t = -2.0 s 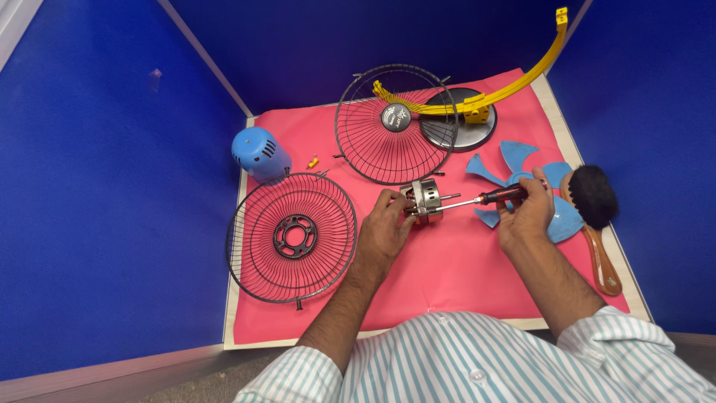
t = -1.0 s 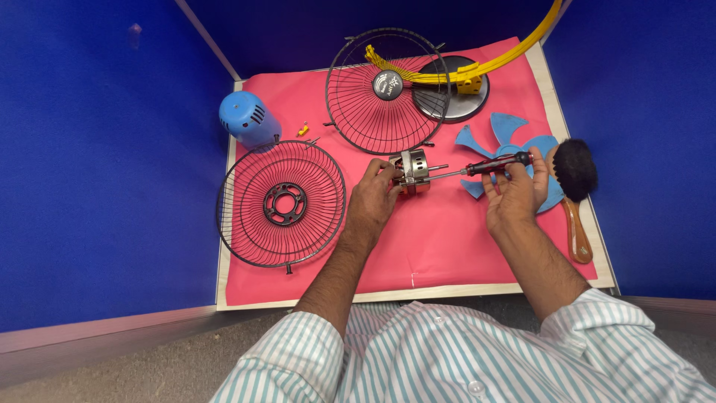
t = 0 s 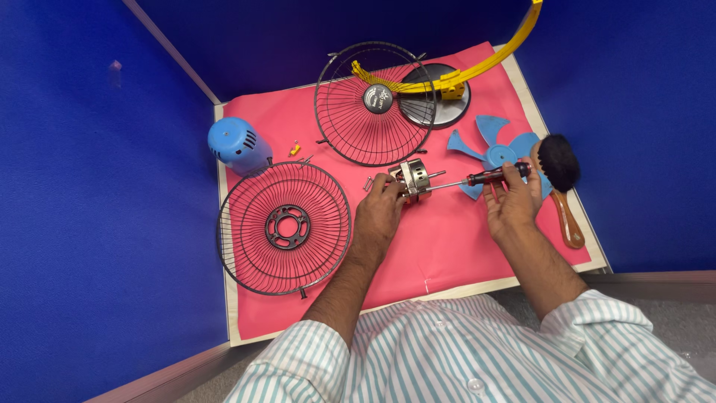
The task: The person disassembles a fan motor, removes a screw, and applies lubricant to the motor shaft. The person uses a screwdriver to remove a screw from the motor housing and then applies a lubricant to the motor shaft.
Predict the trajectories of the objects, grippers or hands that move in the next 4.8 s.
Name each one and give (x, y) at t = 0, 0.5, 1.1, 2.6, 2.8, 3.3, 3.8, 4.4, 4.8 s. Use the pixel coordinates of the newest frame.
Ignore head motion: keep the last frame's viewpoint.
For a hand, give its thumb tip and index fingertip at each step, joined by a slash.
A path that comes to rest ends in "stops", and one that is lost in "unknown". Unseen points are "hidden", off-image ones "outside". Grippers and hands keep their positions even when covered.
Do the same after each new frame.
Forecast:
right hand: (506, 166)/(524, 157) (499, 155)/(520, 150) (500, 159)/(512, 141) (506, 166)/(514, 162) (509, 171)/(520, 158) (509, 166)/(525, 157) stops

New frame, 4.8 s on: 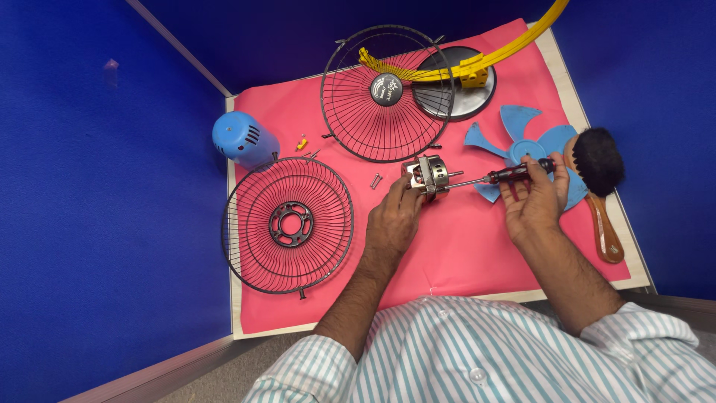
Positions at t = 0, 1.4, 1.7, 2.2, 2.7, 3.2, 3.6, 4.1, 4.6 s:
black and red screwdriver: (501, 177) (510, 187) (519, 188) (478, 197) (449, 217) (451, 236) stops
right hand: (530, 163)/(555, 154) (545, 171)/(558, 169) (555, 179)/(580, 174) (493, 194)/(501, 186) (447, 226)/(456, 203) (442, 200)/(440, 183) (446, 196)/(444, 186) (445, 195)/(446, 183) (444, 187)/(436, 181)

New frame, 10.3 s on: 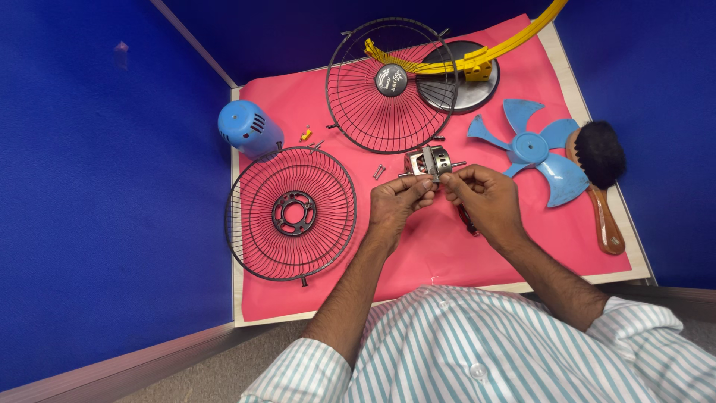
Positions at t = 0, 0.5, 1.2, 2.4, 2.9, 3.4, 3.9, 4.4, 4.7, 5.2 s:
long motor screw: hidden (446, 187) (442, 187) hidden hidden (400, 175) hidden hidden hidden hidden
left hand: (426, 181)/(431, 179) (432, 185)/(437, 182) (431, 184)/(435, 181) (422, 186)/(424, 177) (420, 185)/(415, 167) (401, 170)/(395, 166) (375, 159)/(374, 156) (375, 161)/(373, 160) (378, 169)/(373, 167) (405, 169)/(403, 160)
right hand: (447, 177)/(446, 182) (458, 164)/(461, 206) (456, 171)/(446, 194) (440, 191)/(438, 182) (439, 190)/(434, 184) (436, 187)/(436, 180) (438, 184)/(436, 176) (440, 183)/(439, 176) (440, 184)/(439, 178) (441, 173)/(437, 164)

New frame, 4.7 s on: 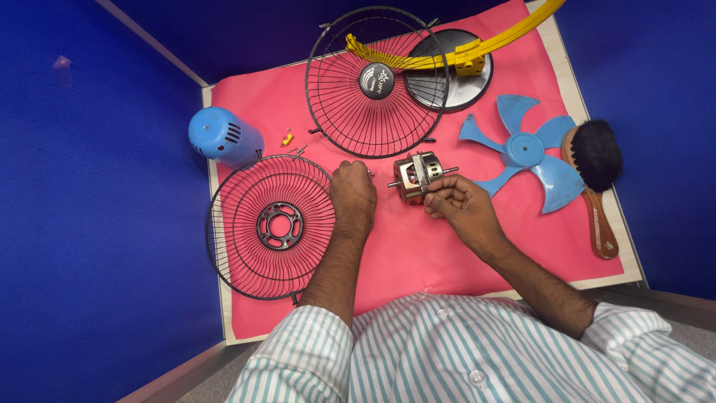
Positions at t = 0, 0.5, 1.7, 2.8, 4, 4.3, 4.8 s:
left hand: (366, 179)/(361, 178) (394, 185)/(392, 175) (413, 189)/(412, 179) (407, 191)/(409, 182) (410, 192)/(412, 182) (409, 193)/(410, 180) (382, 189)/(379, 186)

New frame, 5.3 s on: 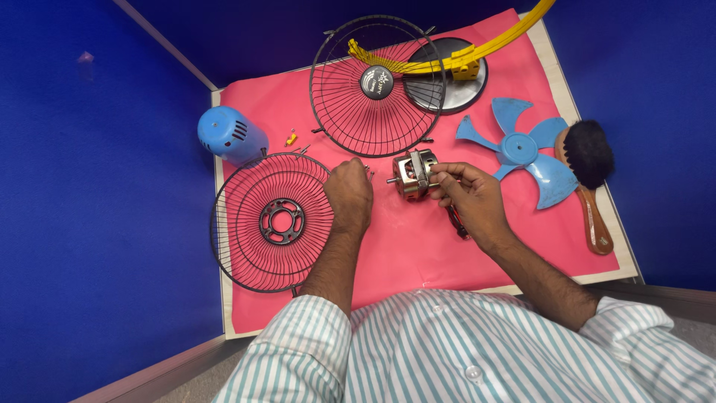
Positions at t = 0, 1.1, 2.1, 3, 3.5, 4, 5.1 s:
left hand: (363, 175)/(358, 175) (393, 171)/(384, 170) (415, 182)/(418, 170) (400, 174)/(401, 157) (366, 174)/(359, 171) (371, 171)/(364, 171) (425, 202)/(406, 151)
right hand: (442, 177)/(434, 170) (434, 177)/(428, 169) (438, 178)/(434, 169) (437, 179)/(441, 160) (442, 176)/(441, 165) (457, 169)/(457, 157) (426, 203)/(432, 161)

